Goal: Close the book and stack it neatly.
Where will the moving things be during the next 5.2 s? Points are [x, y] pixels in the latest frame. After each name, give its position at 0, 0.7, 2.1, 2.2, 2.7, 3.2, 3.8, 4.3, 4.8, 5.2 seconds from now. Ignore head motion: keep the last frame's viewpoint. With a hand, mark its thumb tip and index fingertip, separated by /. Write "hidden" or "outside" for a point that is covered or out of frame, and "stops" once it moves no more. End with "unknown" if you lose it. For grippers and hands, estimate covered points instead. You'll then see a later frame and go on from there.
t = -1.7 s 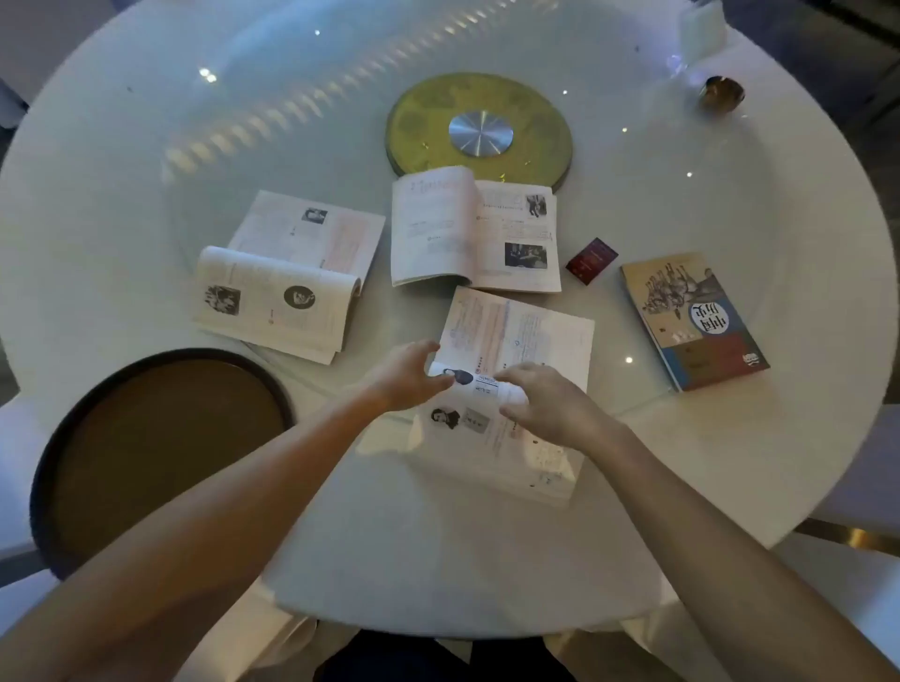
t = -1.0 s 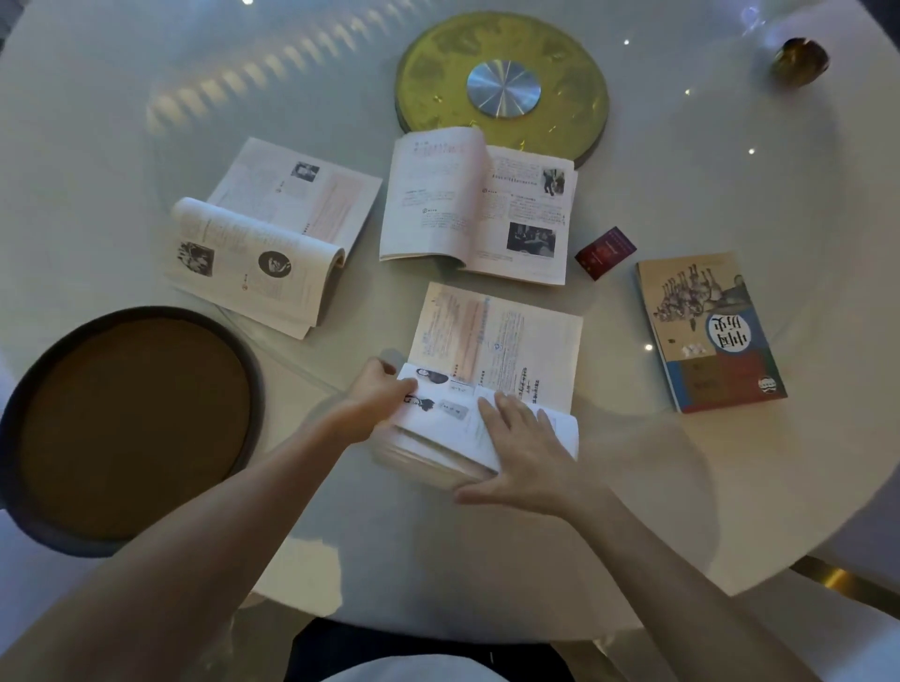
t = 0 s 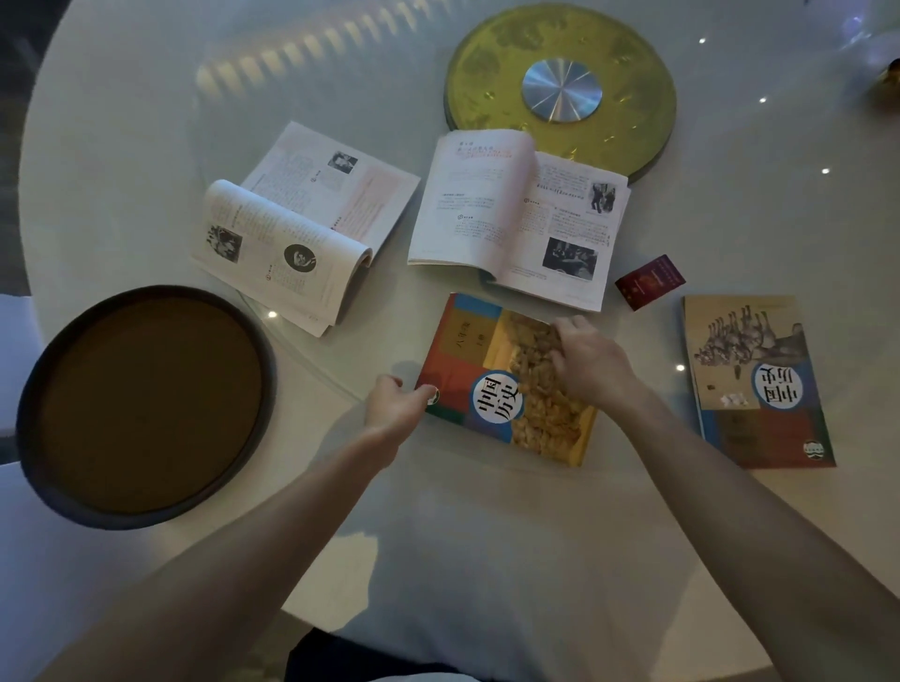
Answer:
Chinese history book with golden crowd cover: [509, 380] [507, 402] [496, 408] [496, 408] [496, 408] [496, 408] [496, 408] [496, 408] hidden hidden
Chinese history book with horse chariot cover: [757, 380] [757, 380] [753, 380] [752, 381] [763, 393] [704, 395] [497, 429] [475, 375] [489, 401] [495, 419]
left hand: [435, 386]/[404, 390] [454, 389]/[451, 385] [719, 415]/[714, 415] [722, 416]/[718, 416] [717, 416]/[701, 412] [687, 387]/[691, 282] [469, 386]/[478, 376] [426, 355]/[440, 345] [442, 390]/[443, 387] [440, 419]/[437, 412]
right hand: [557, 349]/[557, 339] [575, 410]/[578, 415] [808, 446]/[827, 444] [802, 448]/[822, 449] [821, 454]/[826, 432] [793, 432]/[790, 403] [564, 354]/[561, 345] [538, 383]/[539, 389] [532, 413]/[535, 404] [548, 423]/[548, 417]

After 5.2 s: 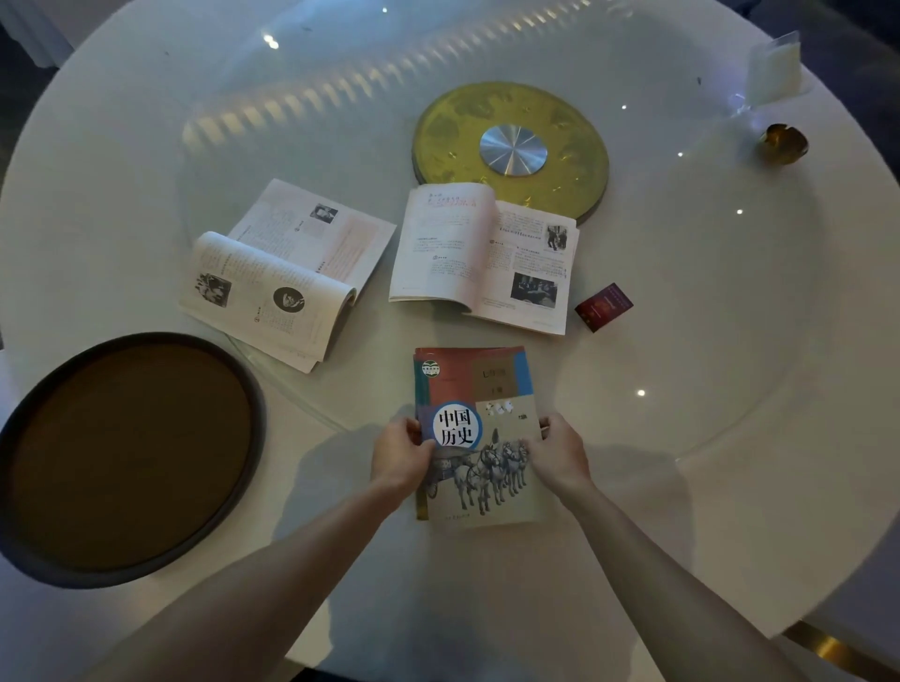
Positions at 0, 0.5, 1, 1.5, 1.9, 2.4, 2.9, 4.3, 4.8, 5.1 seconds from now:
Chinese history book with horse chariot cover: [481, 439] [475, 435] [473, 422] [471, 427] [471, 427] [471, 427] [471, 427] [471, 427] hidden hidden
world history book with warship cover: [482, 257] [482, 257] [482, 257] [482, 257] [488, 252] [524, 252] [521, 257] [480, 396] [475, 414] [475, 415]
left hand: [430, 442]/[426, 436] [422, 430]/[424, 429] [420, 410]/[423, 402] [448, 305]/[429, 311] [441, 270]/[434, 277] [495, 288]/[495, 284] [481, 266]/[459, 258] [434, 421]/[433, 416] [427, 445]/[415, 433] [434, 442]/[433, 438]
right hand: [530, 438]/[529, 432] [526, 433]/[532, 433] [528, 422]/[528, 423] [540, 318]/[551, 313] [542, 308]/[550, 313] [575, 264]/[546, 296] [540, 285]/[539, 299] [525, 418]/[529, 425] [520, 439]/[529, 445] [526, 439]/[530, 459]

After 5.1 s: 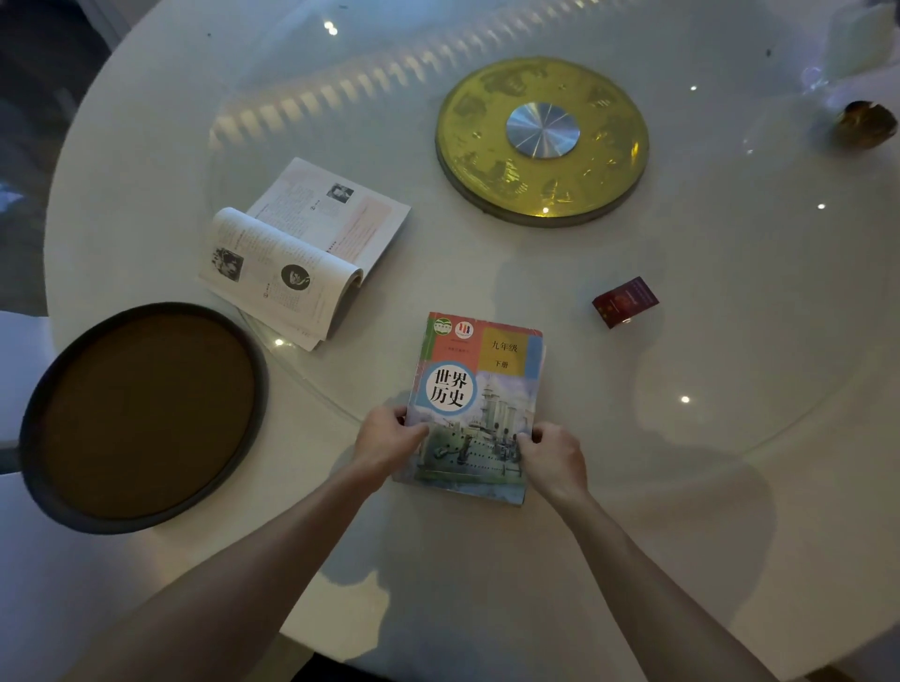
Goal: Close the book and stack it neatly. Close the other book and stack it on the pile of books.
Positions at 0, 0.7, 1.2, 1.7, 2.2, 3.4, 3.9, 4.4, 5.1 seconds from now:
world history book with warship cover: [474, 406] [481, 371] [490, 368] [490, 368] [490, 368] [490, 368] [490, 368] [490, 368] hidden
world history book with plain tan cover: [301, 252] [301, 252] [306, 253] [317, 257] [329, 290] [343, 319] [340, 307] [433, 299] [482, 374]
left hand: [425, 430]/[426, 425] [414, 361]/[406, 356] [270, 241]/[244, 227] [225, 238]/[211, 244] [221, 240]/[226, 252] [292, 325]/[273, 317] [297, 280]/[305, 274] [385, 279]/[389, 267] [423, 362]/[432, 342]
right hand: [523, 435]/[525, 457] [515, 375]/[537, 371] [359, 296]/[357, 245] [355, 301]/[326, 256] [366, 315]/[361, 308] [378, 316]/[397, 309] [381, 336]/[383, 347] [476, 331]/[467, 335] [530, 402]/[531, 402]

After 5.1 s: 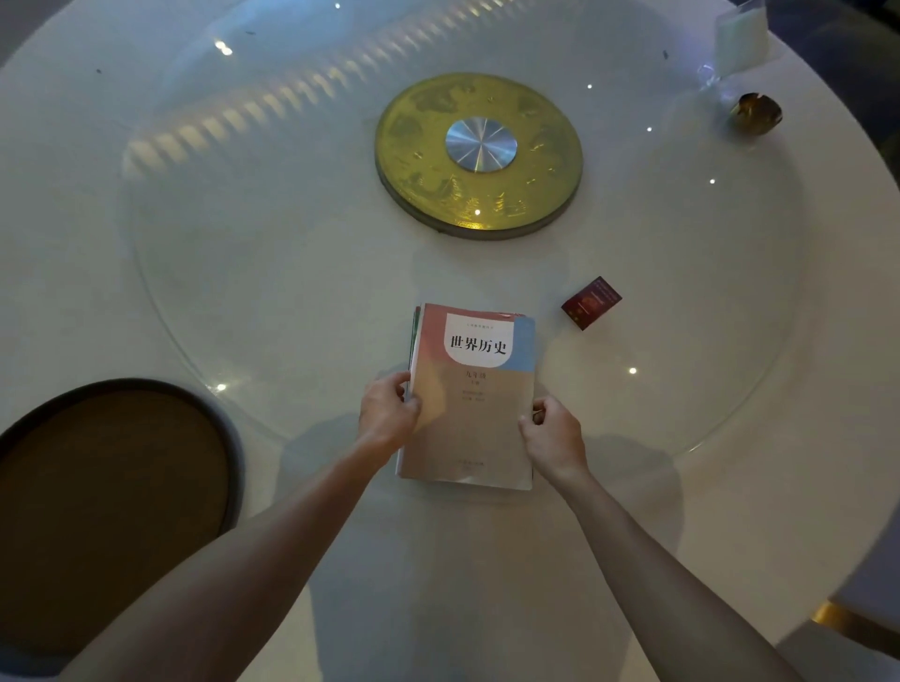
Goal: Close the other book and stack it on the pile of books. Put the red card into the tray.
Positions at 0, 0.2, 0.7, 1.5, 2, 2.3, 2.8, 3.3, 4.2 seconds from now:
small red card: [591, 302] [591, 302] [591, 302] [591, 302] [591, 302] [588, 306] [526, 286] [288, 359] [134, 497]
left hand: [411, 397]/[415, 373] [412, 403]/[424, 381] [416, 411]/[427, 405] [485, 336]/[474, 317] [570, 296]/[566, 285] [584, 307]/[578, 311] [518, 291]/[502, 292] [273, 374]/[272, 376] [111, 517]/[109, 518]
right hand: [525, 416]/[525, 416] [528, 415]/[527, 407] [529, 411]/[521, 398] [575, 363]/[574, 363] [614, 328]/[607, 325] [606, 316]/[599, 310] [540, 299]/[541, 290] [305, 367]/[297, 360] [123, 500]/[147, 481]

